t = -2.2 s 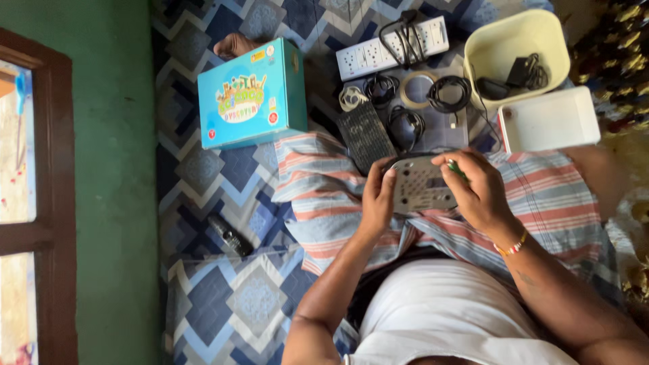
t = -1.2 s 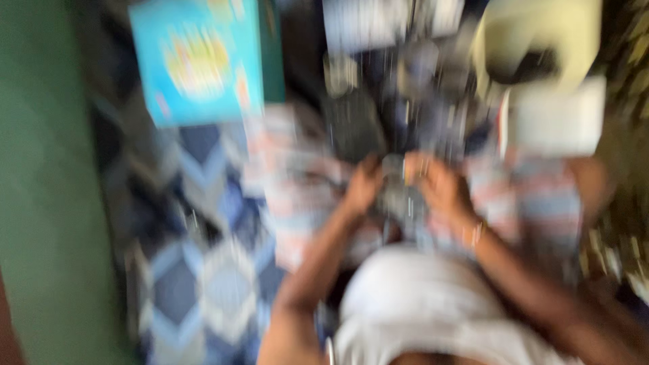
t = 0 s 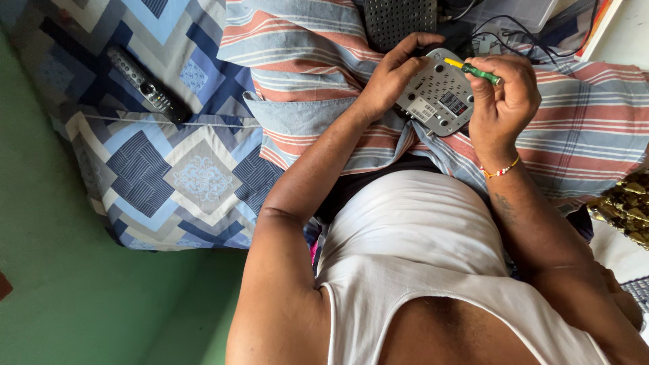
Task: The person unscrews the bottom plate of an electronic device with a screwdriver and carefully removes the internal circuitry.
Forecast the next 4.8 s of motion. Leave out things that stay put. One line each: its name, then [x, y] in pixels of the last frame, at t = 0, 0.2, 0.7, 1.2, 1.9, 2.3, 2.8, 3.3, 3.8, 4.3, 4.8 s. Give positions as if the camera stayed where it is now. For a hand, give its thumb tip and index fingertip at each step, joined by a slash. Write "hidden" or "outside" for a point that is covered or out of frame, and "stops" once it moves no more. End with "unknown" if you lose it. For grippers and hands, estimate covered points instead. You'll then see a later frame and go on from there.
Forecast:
gray perforated electronic device: [436, 93] [436, 94] [437, 96] [429, 111] stops
green and yellow screwdriver: [471, 69] [465, 70] [464, 73] [446, 94] hidden hidden hidden [432, 87] hidden hidden hidden
left hand: [423, 63]/[440, 40] [422, 63]/[440, 40] [423, 66]/[441, 43] [423, 73]/[431, 56] [416, 77]/[428, 53] [416, 78]/[424, 60] [416, 76]/[423, 56] [415, 76]/[423, 57] [417, 81]/[424, 62] [416, 76]/[422, 52] [417, 77]/[425, 57]
right hand: [470, 73]/[480, 63] [465, 76]/[473, 64] [460, 81]/[471, 66] [432, 103]/[443, 97] [425, 104]/[430, 86] [428, 97]/[437, 77] [428, 96]/[434, 81] [432, 94]/[445, 83] [431, 93]/[438, 84] [436, 95]/[425, 84] [431, 92]/[432, 85]

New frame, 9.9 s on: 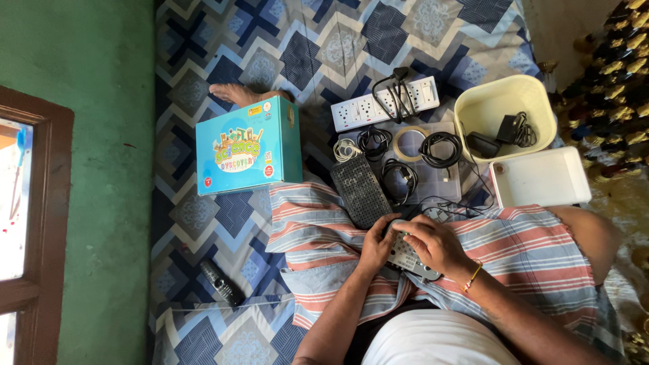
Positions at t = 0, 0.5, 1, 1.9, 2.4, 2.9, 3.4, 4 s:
green and yellow screwdriver: [402, 233] [399, 232] [403, 233] [402, 230] [408, 230] [402, 232] [406, 267] [410, 239]
right hand: [404, 237]/[399, 225] [397, 249]/[397, 241] [404, 237]/[399, 231] [395, 244]/[404, 230] [407, 239]/[412, 224] [405, 246]/[398, 232] [401, 258]/[387, 243] [411, 253]/[402, 249]

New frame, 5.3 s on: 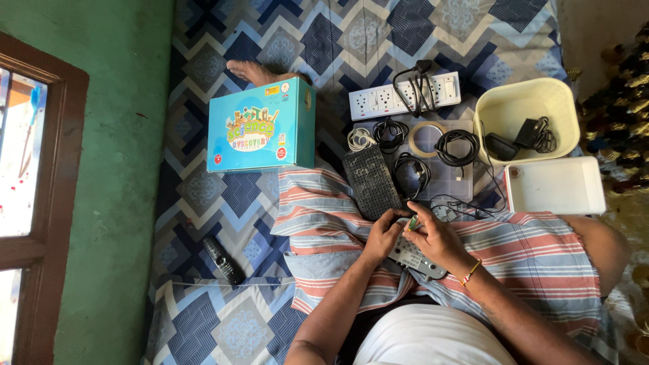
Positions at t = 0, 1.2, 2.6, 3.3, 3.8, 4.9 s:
right hand: [405, 235]/[412, 202] [413, 225]/[420, 212] [411, 221]/[410, 213] [403, 229]/[408, 220] [403, 228]/[408, 220] [408, 218]/[420, 212]

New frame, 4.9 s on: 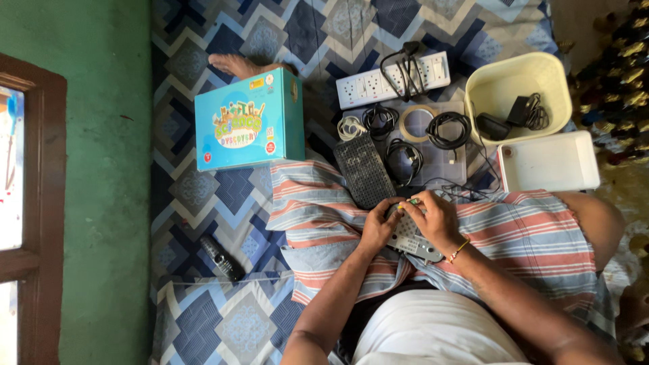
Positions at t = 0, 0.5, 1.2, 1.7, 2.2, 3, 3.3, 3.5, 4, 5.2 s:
gray perforated electronic device: [415, 233] [415, 231] [419, 232] [418, 233] [414, 232] [416, 234] [417, 231] [418, 232] [418, 235] [406, 218]
left hand: [402, 211]/[403, 201] [398, 213]/[402, 200] [400, 213]/[404, 200] [402, 216]/[403, 203] [401, 215]/[403, 199] [397, 210]/[404, 208] [397, 210]/[405, 209] [397, 209]/[405, 208] [403, 212]/[409, 210] [403, 213]/[399, 184]
right hand: [403, 204]/[414, 197] [399, 212]/[400, 202] [402, 216]/[390, 207] [399, 210]/[396, 203] [400, 214]/[405, 203] [406, 206]/[411, 199] [396, 221]/[396, 215] [402, 212]/[398, 202] [405, 208]/[408, 198] [397, 204]/[418, 199]

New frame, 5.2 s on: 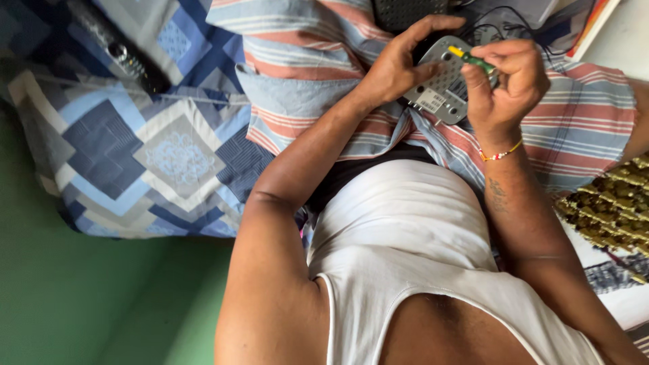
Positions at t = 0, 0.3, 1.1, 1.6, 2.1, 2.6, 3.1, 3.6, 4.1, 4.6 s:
gray perforated electronic device: [442, 81] [438, 79] [448, 55] [459, 56] [466, 56] [466, 56] [466, 52] [465, 50] [466, 45] [464, 43]
green and yellow screwdriver: [469, 58] [473, 58] [476, 60] [545, 67] [539, 62] [537, 52] [532, 50] [528, 43] [527, 39] [525, 37]
left hand: [438, 72]/[459, 21] [441, 66]/[448, 12] [436, 50]/[438, 5] [435, 56]/[441, 19] [440, 54]/[446, 17] [441, 55]/[447, 20] [442, 55]/[446, 19] [441, 53]/[446, 17] [441, 52]/[445, 8] [438, 51]/[438, 9]
right hand: [464, 67]/[493, 64] [466, 62]/[485, 57] [481, 68]/[484, 56] [544, 73]/[554, 61] [539, 73]/[547, 63] [537, 64]/[547, 54] [531, 63]/[537, 57] [541, 52]/[532, 48] [536, 51]/[530, 37] [532, 56]/[532, 29]

